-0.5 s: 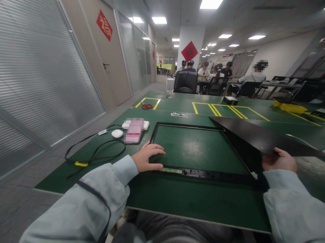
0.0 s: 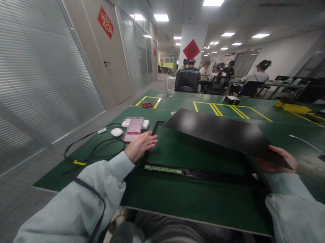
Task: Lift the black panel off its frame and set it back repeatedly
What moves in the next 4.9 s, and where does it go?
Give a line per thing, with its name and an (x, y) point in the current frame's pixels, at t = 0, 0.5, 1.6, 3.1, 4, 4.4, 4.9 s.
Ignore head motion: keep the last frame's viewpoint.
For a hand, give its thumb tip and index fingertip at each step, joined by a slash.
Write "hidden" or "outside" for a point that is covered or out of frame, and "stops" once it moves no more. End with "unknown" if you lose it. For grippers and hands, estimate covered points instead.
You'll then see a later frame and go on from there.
black flat panel: (222, 132) (198, 140) (183, 132) (191, 142) (194, 143) stops
left hand: (150, 133)/(152, 131) (149, 142)/(153, 131) (141, 137)/(146, 125) (153, 149)/(152, 137) (154, 150)/(154, 138) (156, 147)/(153, 138) (157, 147)/(153, 138)
right hand: (263, 148)/(263, 143) (247, 150)/(252, 143) (250, 144)/(244, 139) (244, 148)/(245, 148) (240, 151)/(242, 153) (241, 151)/(240, 152) (240, 151)/(240, 151)

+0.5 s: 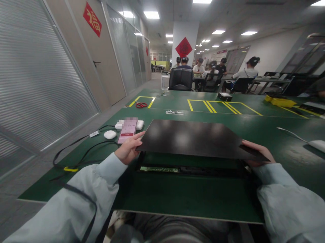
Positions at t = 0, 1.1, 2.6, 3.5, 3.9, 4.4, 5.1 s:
black flat panel: (193, 138) (177, 131) (186, 140) stops
left hand: (144, 142)/(147, 131) (135, 138)/(139, 126) (148, 149)/(147, 137) (149, 151)/(149, 138) (151, 148)/(148, 138) stops
right hand: (239, 144)/(244, 137) (242, 139)/(236, 134) (237, 143)/(238, 143) (233, 146)/(236, 147) (234, 146)/(233, 147) (234, 146)/(233, 146) (232, 146)/(234, 146)

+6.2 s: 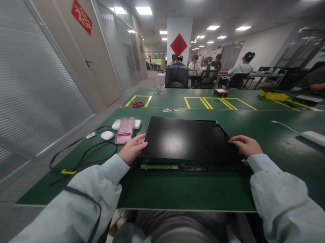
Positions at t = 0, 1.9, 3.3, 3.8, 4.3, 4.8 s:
left hand: (149, 144)/(149, 135) (147, 148)/(146, 146) (148, 140)/(145, 135) (150, 142)/(151, 139) stops

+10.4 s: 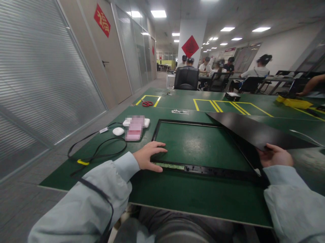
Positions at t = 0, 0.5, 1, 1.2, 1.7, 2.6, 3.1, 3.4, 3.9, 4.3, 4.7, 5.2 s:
black flat panel: (256, 130) (229, 130) (216, 130) (210, 130) (193, 131) (192, 136) (195, 139) stops
left hand: (160, 174)/(166, 153) (161, 172)/(167, 151) (156, 140)/(155, 130) (152, 134)/(154, 132) (150, 137)/(153, 126) (155, 141)/(157, 127) (159, 145)/(161, 132) (160, 145)/(161, 134) stops
right hand: (263, 146)/(271, 144) (257, 146)/(263, 141) unknown

